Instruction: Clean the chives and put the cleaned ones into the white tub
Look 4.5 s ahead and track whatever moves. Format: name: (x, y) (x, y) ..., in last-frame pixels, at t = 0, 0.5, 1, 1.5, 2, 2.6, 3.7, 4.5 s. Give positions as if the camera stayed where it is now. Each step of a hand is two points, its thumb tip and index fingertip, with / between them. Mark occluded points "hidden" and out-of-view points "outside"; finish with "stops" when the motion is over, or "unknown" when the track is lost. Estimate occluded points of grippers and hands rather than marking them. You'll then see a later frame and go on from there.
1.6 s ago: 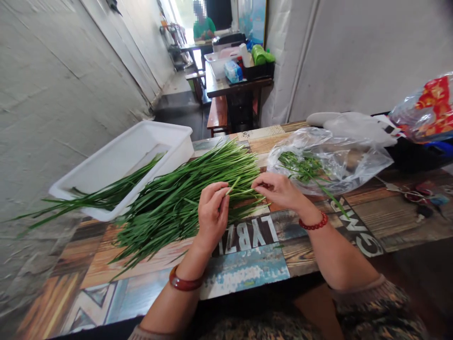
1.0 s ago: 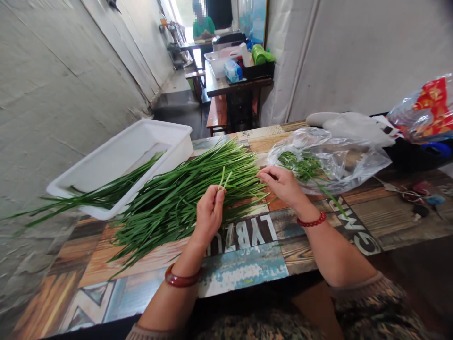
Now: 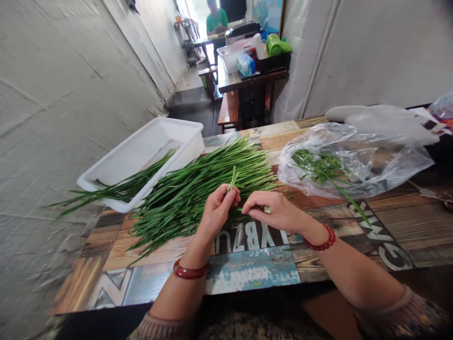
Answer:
small bunch of green chives: (231, 187) (240, 194) (238, 194) (195, 192) (232, 193) (234, 193) (233, 193) (236, 189)
left hand: (237, 191)/(239, 196) (245, 198)/(244, 204) (248, 201)/(246, 190) (198, 192)/(205, 193) (235, 194)/(237, 199) (241, 193)/(247, 192) (236, 191)/(242, 190) (240, 191)/(239, 201)
right hand: (249, 211)/(244, 215) (255, 195)/(257, 185) (248, 201)/(244, 203) (272, 172)/(264, 171) (266, 195)/(269, 194) (268, 187)/(265, 191) (268, 187)/(266, 191) (263, 188)/(260, 186)

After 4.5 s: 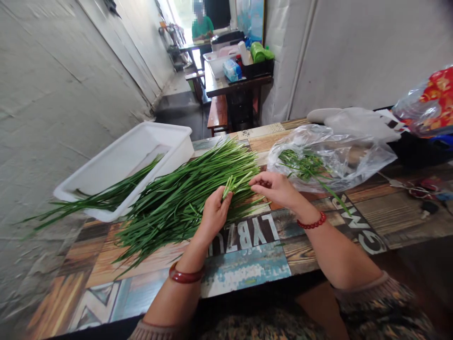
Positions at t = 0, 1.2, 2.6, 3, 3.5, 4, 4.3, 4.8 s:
small bunch of green chives: (227, 191) (241, 197) (229, 193) (236, 193) (238, 195) (243, 196) (247, 197) (227, 186)
left hand: (232, 192)/(231, 202) (242, 201)/(245, 192) (235, 194)/(234, 202) (239, 194)/(239, 199) (241, 197)/(240, 204) (248, 198)/(246, 205) (251, 200)/(249, 207) (237, 188)/(234, 193)
right hand: (253, 188)/(251, 187) (253, 187)/(249, 185) (271, 192)/(270, 195) (265, 192)/(265, 195) (268, 198)/(265, 200) (265, 194)/(262, 197) (263, 188)/(260, 192) (269, 187)/(266, 185)

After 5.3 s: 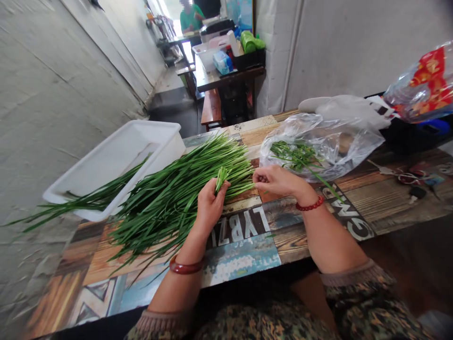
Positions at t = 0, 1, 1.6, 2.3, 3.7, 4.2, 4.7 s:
left hand: (226, 185)/(229, 188) (228, 186)/(228, 193) (222, 183)/(224, 185) (233, 192)/(234, 192) (228, 185)/(227, 191) (230, 189)/(229, 194) (224, 185)/(226, 191)
right hand: (257, 186)/(257, 188) (251, 178)/(250, 180) (251, 178)/(251, 184) (249, 177)/(250, 182) (243, 187)/(236, 194) (245, 185)/(245, 190) (281, 146)/(273, 145)

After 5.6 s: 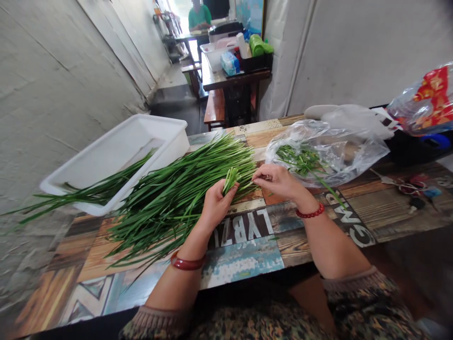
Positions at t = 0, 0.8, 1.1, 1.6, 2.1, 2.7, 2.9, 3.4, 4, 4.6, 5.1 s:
left hand: (236, 187)/(238, 189) (242, 191)/(239, 197) (241, 189)/(237, 198) (234, 187)/(234, 190) (234, 188)/(233, 187) (238, 188)/(240, 188) (241, 191)/(242, 188) (241, 191)/(237, 200) (237, 188)/(237, 189) (237, 187)/(234, 192) (241, 190)/(239, 194)
right hand: (254, 180)/(253, 183) (247, 185)/(248, 188) (261, 162)/(260, 168) (262, 175)/(258, 177) (258, 184)/(256, 186) (251, 177)/(250, 180) (249, 178)/(249, 181) (248, 183)/(246, 184) (255, 186)/(257, 186) (256, 187)/(254, 188) (247, 182)/(246, 183)

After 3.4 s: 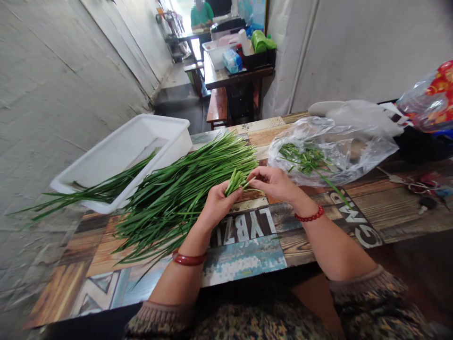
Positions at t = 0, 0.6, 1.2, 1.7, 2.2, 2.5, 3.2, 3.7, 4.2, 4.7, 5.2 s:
small bunch of green chives: (233, 186) (229, 184) (230, 183) (235, 184) (236, 190) (238, 187) (242, 191) (222, 181) (197, 183) (113, 170) (176, 191)
left hand: (244, 190)/(239, 199) (240, 187)/(239, 188) (239, 186)/(237, 191) (243, 189)/(242, 193) (248, 196)/(245, 199) (248, 194)/(245, 201) (248, 196)/(244, 200) (235, 184)/(235, 189) (199, 164)/(203, 166) unknown
right hand: (250, 181)/(249, 183) (258, 185)/(259, 185) (258, 185)/(257, 187) (250, 181)/(248, 181) (248, 179)/(247, 179) (261, 170)/(248, 163) (266, 180)/(237, 162) (259, 178)/(240, 162) (186, 218)/(190, 196) (193, 259)/(191, 231) (254, 190)/(236, 158)

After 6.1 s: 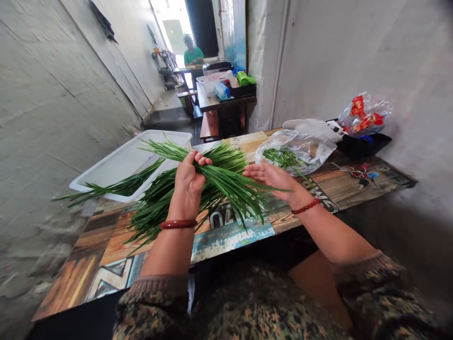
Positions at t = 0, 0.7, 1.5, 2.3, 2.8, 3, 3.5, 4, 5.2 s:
small bunch of green chives: (210, 172) (206, 171) (198, 177) (199, 176) (200, 175) (203, 177) (205, 174) (197, 180) (164, 170)
left hand: (197, 151)/(194, 155) (190, 153)/(188, 158) (183, 159)/(180, 167) (182, 159)/(178, 165) (182, 159)/(179, 163) (187, 157)/(185, 163) (188, 158)/(185, 163) (180, 161)/(175, 170) (178, 153)/(175, 168)
right hand: (260, 159)/(247, 171) (271, 172)/(264, 172) (259, 185)/(248, 183) (237, 195)/(233, 198) (250, 205)/(252, 214) (259, 196)/(252, 196) (269, 172)/(258, 165) (293, 145)/(287, 142) (275, 164)/(272, 157)

